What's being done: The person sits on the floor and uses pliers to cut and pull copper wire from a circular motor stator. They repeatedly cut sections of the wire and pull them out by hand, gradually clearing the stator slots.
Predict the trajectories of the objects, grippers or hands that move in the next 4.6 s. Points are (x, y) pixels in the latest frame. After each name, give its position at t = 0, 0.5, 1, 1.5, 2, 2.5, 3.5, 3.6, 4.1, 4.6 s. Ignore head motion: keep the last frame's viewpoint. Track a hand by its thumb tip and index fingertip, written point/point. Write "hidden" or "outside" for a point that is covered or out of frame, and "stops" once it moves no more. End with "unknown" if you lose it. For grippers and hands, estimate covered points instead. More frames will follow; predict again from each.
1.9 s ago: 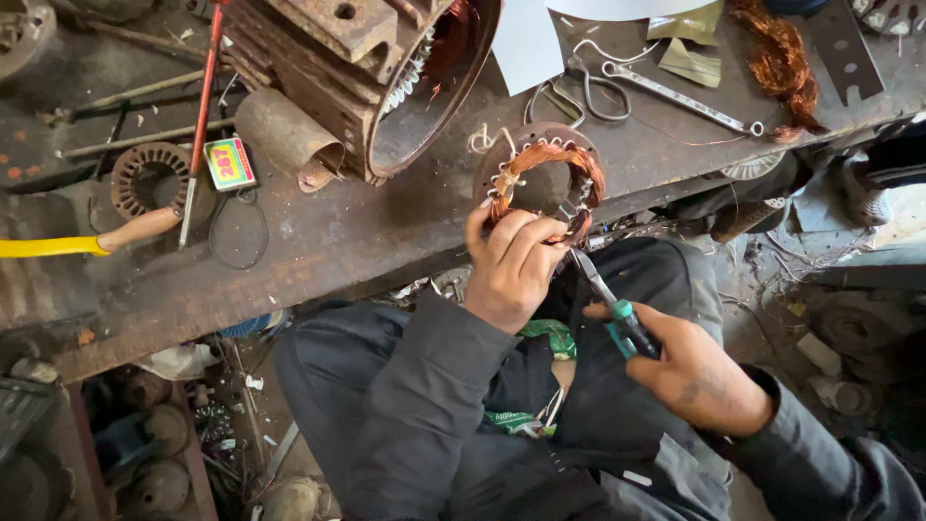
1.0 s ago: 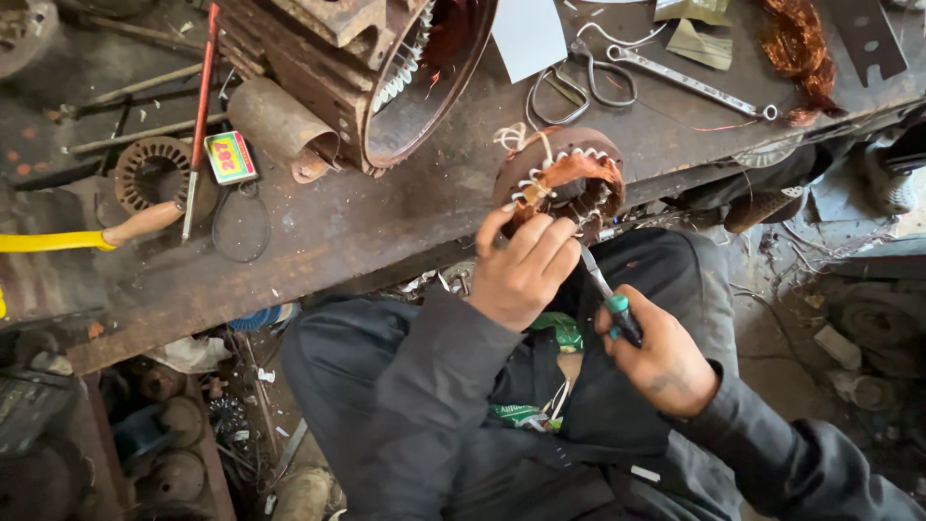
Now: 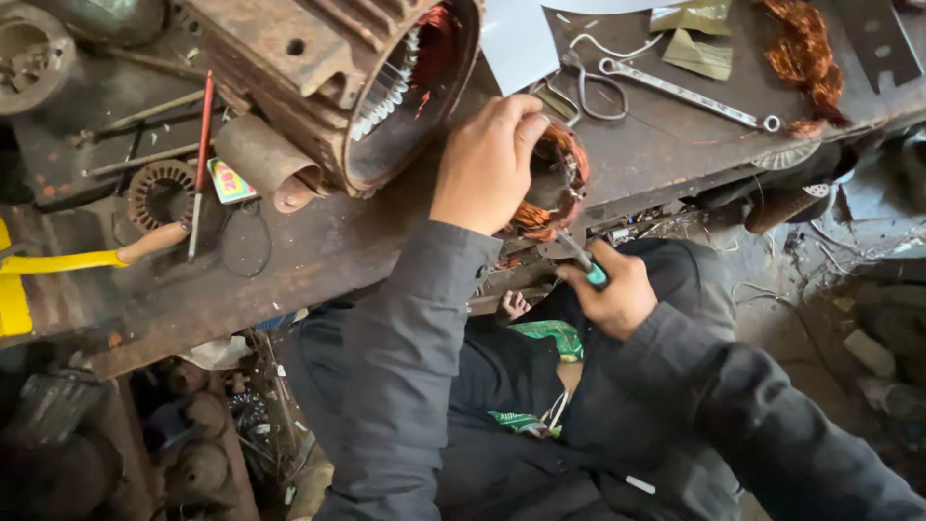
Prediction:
small motor stator with copper windings: (538, 177) (543, 180) (534, 187) (537, 186) (536, 186) (535, 187) (546, 192) (540, 193) (539, 191) (532, 194)
teal and black cutting pliers: (590, 269) (620, 330) (631, 227) (634, 231) (634, 216) (612, 217) (648, 215) (642, 222) (607, 316) (588, 315)
left hand: (539, 119)/(533, 112) (561, 191)/(514, 148) (541, 250)/(512, 192) (523, 248)/(520, 194) (547, 254)/(518, 193) (544, 256)/(522, 202) (547, 252)/(542, 229) (566, 262)/(549, 240) (557, 253)/(539, 250) (547, 270)/(538, 250)
right hand: (566, 273)/(583, 268) (616, 328)/(619, 293) (553, 249)/(596, 197) (590, 223)/(605, 199) (556, 237)/(606, 193) (596, 224)/(605, 189) (604, 230)/(633, 196) (607, 237)/(643, 212) (600, 367)/(582, 341) (595, 370)/(563, 320)

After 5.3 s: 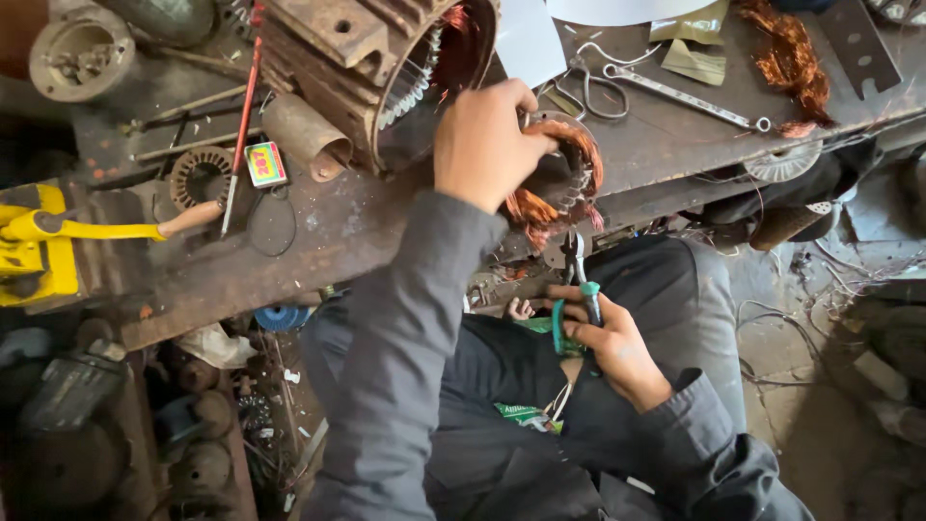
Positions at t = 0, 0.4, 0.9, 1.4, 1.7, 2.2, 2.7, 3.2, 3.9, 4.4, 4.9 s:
small motor stator with copper windings: (550, 171) (580, 141) (582, 154) (597, 145) (596, 148) (591, 151) (586, 148) (584, 139) (558, 144) (569, 115) (567, 120)
teal and black cutting pliers: (577, 289) (571, 289) (576, 291) (591, 267) (588, 258) (582, 255) (581, 260) (583, 259) (569, 236) (573, 230) (569, 223)
left hand: (549, 142)/(530, 113) (582, 138)/(559, 88) (595, 182)/(584, 120) (618, 143)/(595, 113) (616, 143)/(591, 116) (612, 145)/(587, 123) (610, 147)/(585, 124) (594, 124)/(571, 118) (555, 85)/(533, 81) (582, 35)/(556, 43) (566, 47)/(545, 56)
right hand: (570, 332)/(553, 291) (571, 338)/(548, 292) (575, 341)/(553, 293) (601, 317)/(573, 282) (596, 307)/(568, 269) (583, 287)/(575, 270) (565, 261)/(559, 279) (557, 262)/(557, 256) (560, 252)/(584, 241) (545, 236)/(549, 239) (554, 222)/(555, 219)

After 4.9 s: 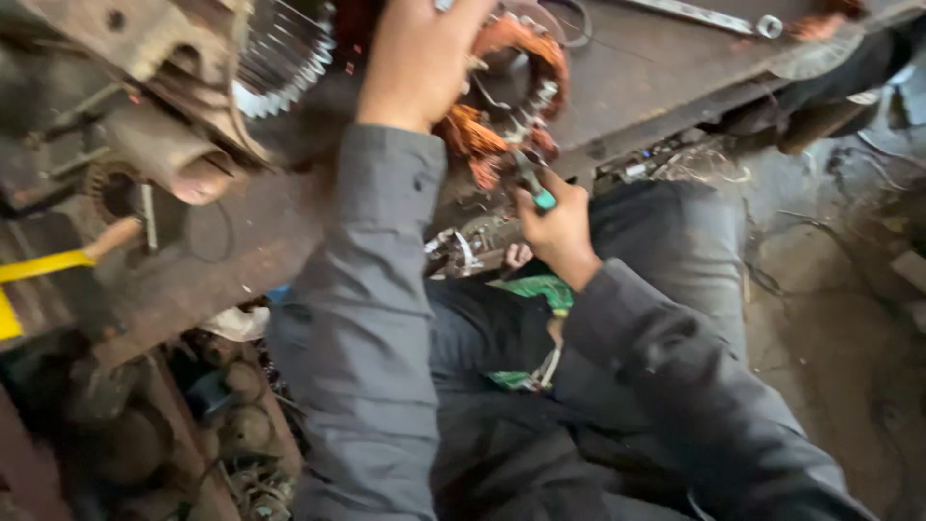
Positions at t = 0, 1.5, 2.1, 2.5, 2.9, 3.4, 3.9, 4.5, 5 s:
small motor stator with copper windings: (502, 84) (504, 109) (499, 106) (495, 103) (497, 108) (501, 123) (509, 139) (486, 114) (493, 110)
teal and black cutting pliers: (537, 192) (536, 228) (546, 212) (546, 209) (639, 184) (587, 72) (593, 73) (604, 84) (604, 84)
left hand: outside/(465, 6) (492, 17)/(470, 31) (481, 17)/(461, 36) (470, 13)/(455, 37) (475, 14)/(458, 32) (487, 59)/(464, 58) (512, 103)/(489, 86) (454, 59)/(438, 63) (465, 53)/(442, 56)
right hand: (519, 194)/(522, 188) (537, 271)/(532, 256) (544, 251)/(540, 244) (556, 237)/(542, 223) (609, 216)/(605, 197) (585, 113)/(604, 67) (572, 130)/(602, 79) (504, 205)/(500, 171) (497, 187)/(497, 162)

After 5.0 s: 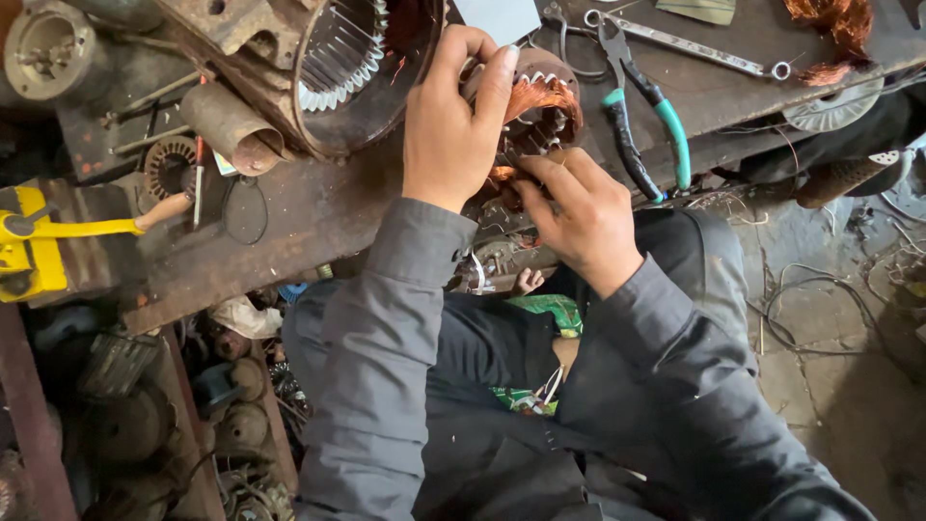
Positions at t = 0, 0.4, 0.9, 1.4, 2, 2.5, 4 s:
small motor stator with copper windings: (527, 110) (526, 113) (523, 109) (520, 110) (523, 109) (524, 110) (499, 162)
teal and black cutting pliers: (635, 100) (635, 100) (635, 100) (635, 100) (635, 100) (635, 100) (675, 219)
left hand: (507, 56)/(486, 58) (504, 53)/(488, 56) (499, 44)/(480, 53) (505, 39)/(484, 52) (509, 37)/(487, 50) (507, 41)/(486, 57) (466, 159)/(456, 143)
right hand: (523, 185)/(525, 160) (520, 176)/(530, 153) (500, 220)/(511, 177) (515, 207)/(511, 173) (527, 196)/(525, 182) (510, 250)/(517, 242) (653, 239)/(628, 252)

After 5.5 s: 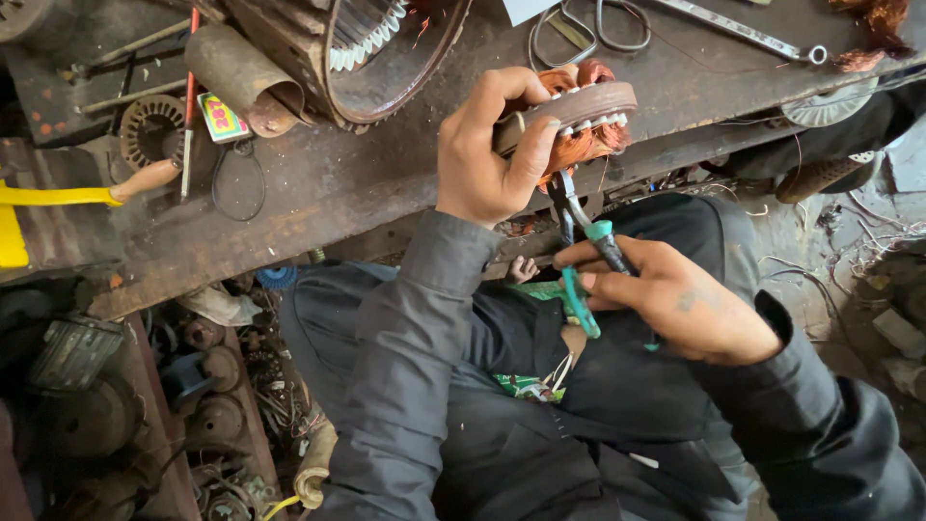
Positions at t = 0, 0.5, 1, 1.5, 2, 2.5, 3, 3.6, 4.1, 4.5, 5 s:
teal and black cutting pliers: (583, 240) (570, 270) (548, 285) (578, 297) (577, 257) (584, 249) (586, 247) (575, 236) (564, 231) (587, 246) (633, 369)
left hand: (552, 115)/(533, 93) (551, 106)/(536, 82) (551, 91)/(533, 78) (547, 93)/(532, 76) (563, 129)/(542, 103) (564, 131)/(542, 103) (559, 128)/(539, 103) (554, 119)/(534, 93) (555, 101)/(539, 79) stops
right hand: (585, 282)/(558, 265) (572, 316)/(549, 291) (555, 322)/(541, 317) (582, 344)/(556, 308) (586, 313)/(554, 277) (594, 303)/(563, 271) (586, 280)/(580, 259) (552, 240)/(556, 262) (535, 226)/(539, 235) (579, 271)/(581, 252) (648, 415)/(639, 385)

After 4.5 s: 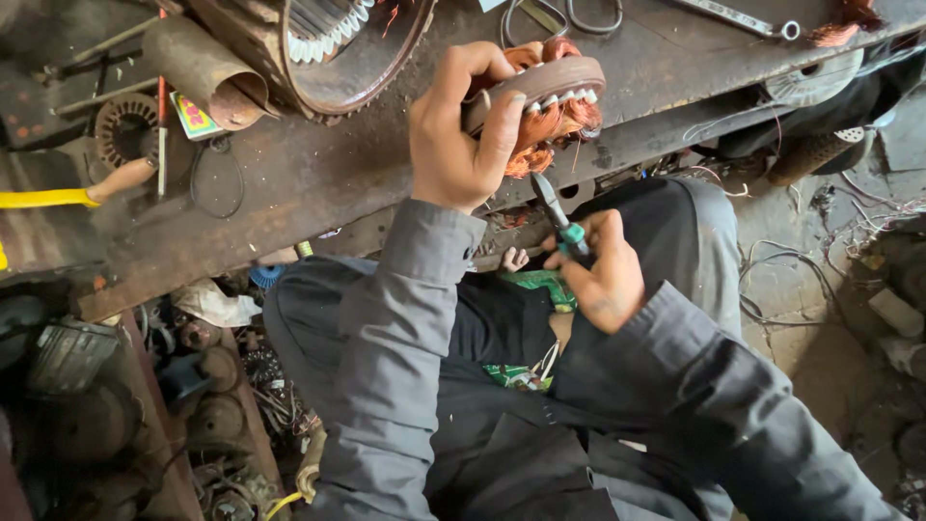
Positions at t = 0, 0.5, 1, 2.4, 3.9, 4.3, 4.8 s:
small motor stator with copper windings: (540, 98) (537, 99) (540, 94) (547, 85) (532, 85) stops
teal and black cutting pliers: (567, 233) (618, 353) (623, 408) stops
left hand: (517, 91)/(498, 70) (513, 87)/(497, 68) (515, 59)/(501, 46) (528, 84)/(504, 66) (485, 57)/(475, 49) (472, 51)/(468, 46) (487, 58)/(477, 54)
right hand: (560, 258)/(562, 239) (634, 398)/(625, 368) (591, 305)/(591, 270) (520, 218)/(539, 167) (515, 226)/(521, 157) (522, 256)/(501, 212) (551, 198)/(542, 163)

